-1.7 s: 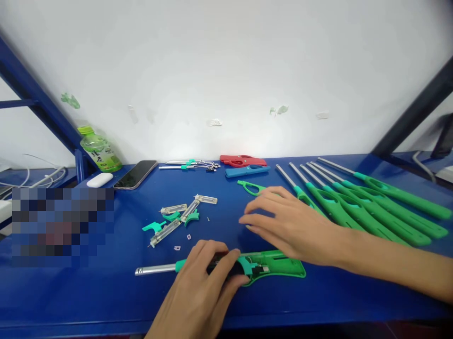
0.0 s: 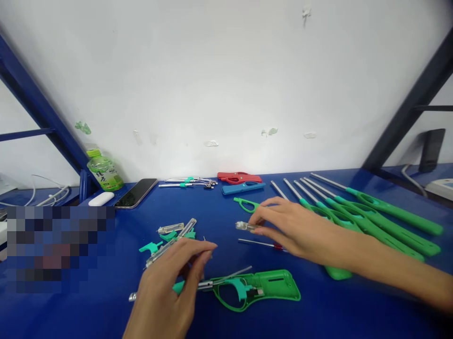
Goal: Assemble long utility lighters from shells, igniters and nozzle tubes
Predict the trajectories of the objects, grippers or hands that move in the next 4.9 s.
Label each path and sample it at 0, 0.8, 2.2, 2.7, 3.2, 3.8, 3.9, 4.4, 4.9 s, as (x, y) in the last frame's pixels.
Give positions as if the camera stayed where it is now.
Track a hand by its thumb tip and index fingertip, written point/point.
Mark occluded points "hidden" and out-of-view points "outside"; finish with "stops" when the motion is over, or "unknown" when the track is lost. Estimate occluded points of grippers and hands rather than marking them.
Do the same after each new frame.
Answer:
green utility lighter body with metal nozzle: (224, 285) (224, 285) (224, 285) (224, 285) (232, 291) (241, 292) stops
clear plastic fuel tank: (246, 226) (251, 259) (254, 266) (254, 264) (259, 253) (265, 246) (263, 259) (262, 265) (262, 264)
small metal clip: hidden (236, 255) hidden (247, 269) (250, 258) (255, 251) (257, 263) (254, 268) (255, 267)
left hand: (206, 250)/(213, 245) (236, 254)/(235, 258) unknown
right hand: (255, 230)/(252, 230) (255, 262)/(242, 258) (266, 259)/(241, 252) (262, 257)/(245, 255) (255, 268)/(259, 264) (261, 260)/(275, 264) (262, 261)/(279, 272) (259, 266)/(278, 278) (260, 266)/(280, 277)

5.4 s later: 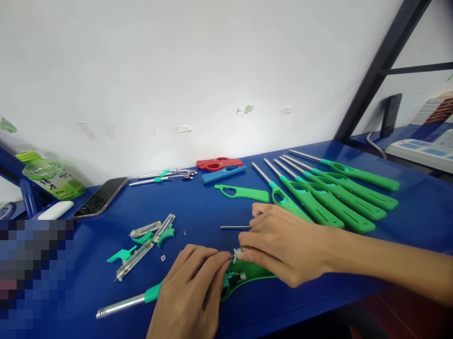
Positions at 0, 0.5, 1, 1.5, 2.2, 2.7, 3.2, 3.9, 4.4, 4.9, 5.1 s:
green utility lighter body with metal nozzle: (228, 280) (228, 280) (224, 283) (225, 284) (226, 285) (212, 276) (217, 274) (220, 275) (216, 276) (213, 273) (213, 274)
left hand: (219, 265)/(233, 259) (217, 267)/(232, 259) (219, 264)/(229, 259) (218, 265)/(230, 265) (218, 265)/(234, 268) (201, 265)/(214, 247) (216, 275)/(224, 258) (223, 290)/(223, 264) (222, 284)/(231, 257) (220, 284)/(232, 261) (220, 284)/(231, 262)
right hand: (239, 254)/(258, 259) (239, 262)/(255, 261) (239, 257)/(255, 255) (239, 264)/(255, 260) (240, 271)/(256, 264) (245, 256)/(253, 256) (245, 256)/(243, 249) (249, 263)/(243, 257) (263, 257)/(241, 259) (262, 257)/(238, 255) (261, 261)/(238, 257)

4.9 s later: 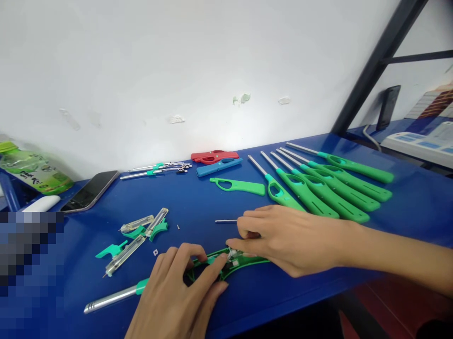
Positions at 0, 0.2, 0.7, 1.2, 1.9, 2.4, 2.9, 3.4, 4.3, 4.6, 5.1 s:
clear plastic fuel tank: (236, 253) (237, 253) (237, 254) (237, 253) (236, 253) (238, 253) (238, 253) (239, 253) (246, 249) stops
right hand: (256, 249)/(232, 248) (255, 254)/(232, 250) (253, 252)/(232, 248) (249, 266)/(233, 251) (247, 257)/(232, 248) (246, 258)/(234, 249) (248, 256)/(233, 247) (250, 260)/(233, 248) (253, 236)/(230, 239) (253, 241)/(231, 240) (246, 199)/(236, 187)

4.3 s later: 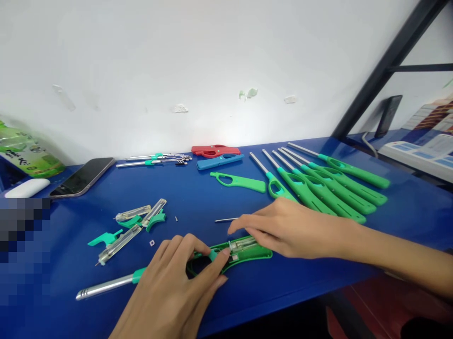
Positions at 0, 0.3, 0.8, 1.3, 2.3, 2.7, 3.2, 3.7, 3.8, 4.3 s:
green utility lighter body with metal nozzle: (204, 261) (204, 260) (201, 262) (202, 262) (198, 265) (195, 264) (195, 265) (200, 264) stops
green lighter shell cover: (240, 182) (240, 182) (240, 181) (241, 189) (236, 214) (236, 251) (233, 243) (242, 230) (242, 233) (242, 237)
left hand: (211, 271)/(227, 252) (212, 272)/(228, 253) (212, 270)/(229, 252) (213, 271)/(230, 253) (159, 250)/(166, 212) (181, 275)/(191, 243) (177, 269)/(182, 240) (188, 268)/(206, 254) (189, 268)/(206, 255) (188, 266)/(205, 258)
right hand: (253, 232)/(229, 233) (252, 236)/(230, 234) (248, 194)/(237, 183) (247, 197)/(240, 187) (265, 218)/(234, 207) (280, 247)/(231, 252) (279, 242)/(228, 246) (289, 234)/(242, 234) (289, 236)/(242, 236) (287, 241)/(243, 242)

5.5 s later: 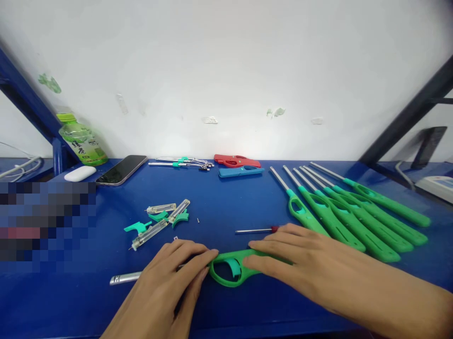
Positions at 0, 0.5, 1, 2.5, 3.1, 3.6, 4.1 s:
green utility lighter body with metal nozzle: (216, 268) (215, 267) (216, 268) (225, 279) (220, 287) (223, 293) (224, 279)
green lighter shell cover: (247, 264) (247, 262) (247, 263) (253, 274) (246, 281) (251, 290) (256, 274)
left hand: (203, 269)/(222, 249) (200, 269)/(221, 248) (193, 275)/(223, 251) unknown
right hand: (266, 265)/(244, 264) (282, 264)/(243, 260) (283, 264)/(243, 259) (267, 283)/(258, 272) (264, 287)/(254, 280) (264, 301)/(249, 280) (257, 288)/(253, 270)

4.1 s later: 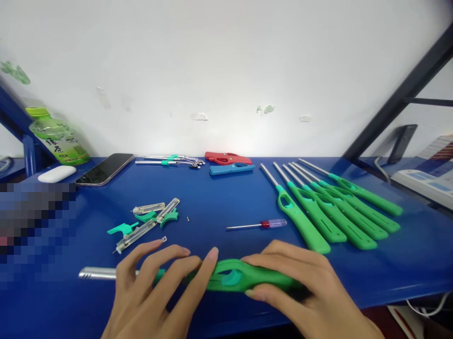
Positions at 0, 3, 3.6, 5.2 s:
green utility lighter body with metal nozzle: (212, 277) (205, 274) (204, 273) (202, 285)
green lighter shell cover: (245, 270) (244, 268) (241, 265) (236, 278)
right hand: (246, 284)/(242, 266) (258, 285)/(250, 249) (257, 270)/(248, 257) (254, 288)/(244, 276)

